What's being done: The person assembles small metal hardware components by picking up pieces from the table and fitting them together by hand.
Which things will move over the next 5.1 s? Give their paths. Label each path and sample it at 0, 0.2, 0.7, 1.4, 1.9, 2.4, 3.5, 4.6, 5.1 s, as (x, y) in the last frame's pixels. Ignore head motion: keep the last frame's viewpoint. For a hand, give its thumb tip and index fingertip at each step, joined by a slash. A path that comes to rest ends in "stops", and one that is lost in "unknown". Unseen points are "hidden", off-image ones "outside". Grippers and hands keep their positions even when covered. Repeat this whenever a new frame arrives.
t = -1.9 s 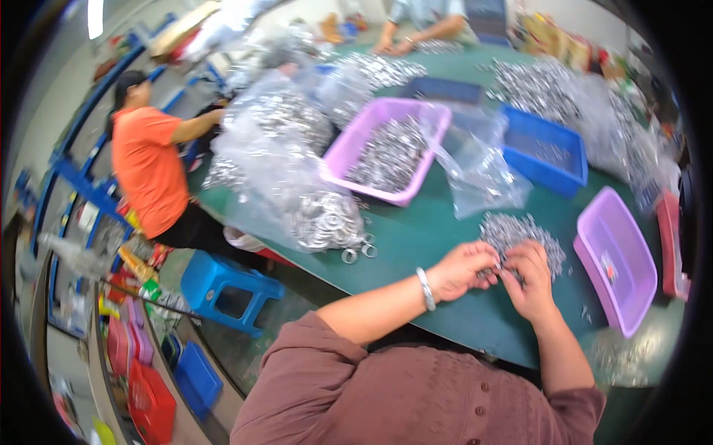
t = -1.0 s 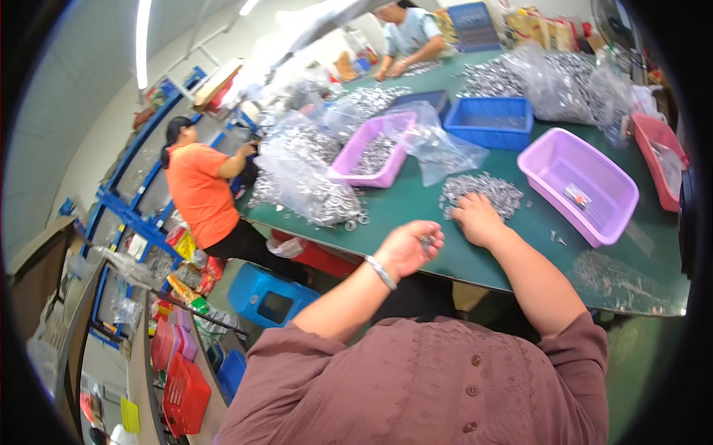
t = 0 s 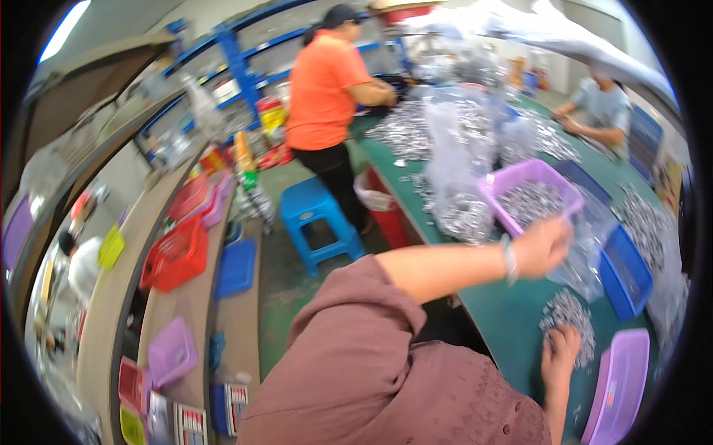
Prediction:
left hand: (551, 248)/(552, 240) (419, 358)/(418, 353) (417, 368)/(431, 361) (340, 364)/(339, 362) (337, 366)/(337, 365) (413, 347)/(418, 342) (449, 376)/(449, 370) unknown
right hand: (547, 342)/(551, 331) (550, 328)/(552, 322) (549, 328)/(551, 321) (546, 328)/(550, 323) (548, 327)/(552, 321) (554, 334)/(558, 327) (502, 443)/(503, 443) unknown

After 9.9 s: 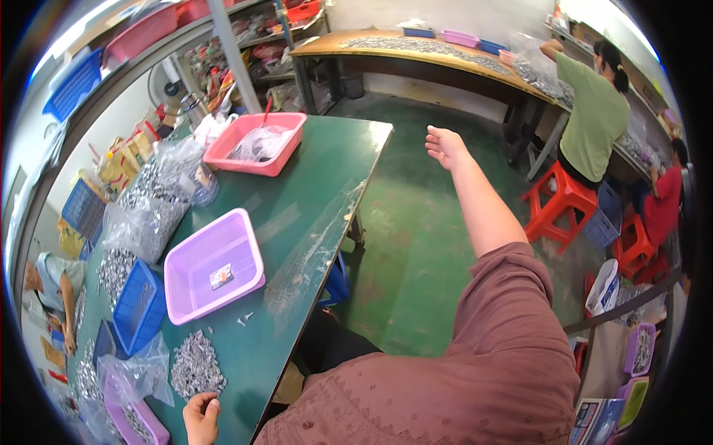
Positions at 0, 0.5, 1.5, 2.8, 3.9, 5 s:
left hand: (214, 403)/(214, 395) outside (215, 431)/(209, 425) (205, 409)/(198, 400) (203, 401)/(201, 401) (202, 403)/(197, 400)
right hand: (427, 124)/(429, 129) (321, 112)/(315, 113) (225, 378)/(220, 379) (203, 394)/(202, 393) stops

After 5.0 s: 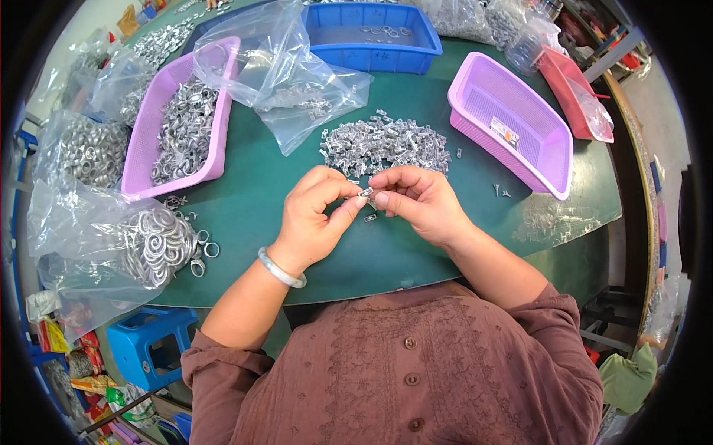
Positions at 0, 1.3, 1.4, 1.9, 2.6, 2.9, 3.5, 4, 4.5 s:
small silver metal clasp: (367, 195) hidden hidden hidden hidden (318, 235) (310, 231) hidden hidden
small silver metal piece: hidden hidden hidden hidden hidden hidden hidden (313, 224) (299, 227)
left hand: (360, 203)/(357, 194) (238, 381)/(240, 379) (236, 379)/(238, 376) (225, 359)/(231, 354) (235, 307)/(246, 307) (309, 234)/(323, 233) (312, 212)/(322, 206) (302, 219)/(308, 228) (285, 220)/(292, 231)
right hand: (379, 197)/(371, 185) (234, 377)/(231, 380) (232, 374)/(229, 378) (224, 359)/(218, 361) (349, 259)/(337, 249) (440, 210)/(435, 202) (378, 229)/(380, 223) (322, 226)/(322, 224) (308, 226)/(304, 225)

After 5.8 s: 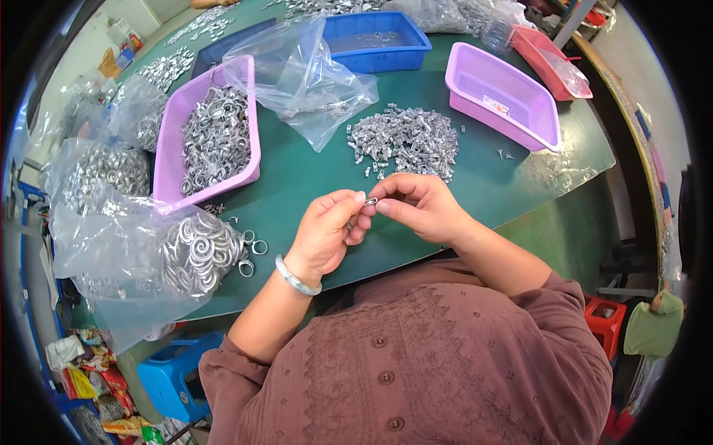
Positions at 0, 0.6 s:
small silver metal piece: (371, 201) (400, 189)
left hand: (358, 192)/(366, 209) (393, 187)/(395, 189)
right hand: (381, 205)/(371, 200) (436, 169)/(431, 163)

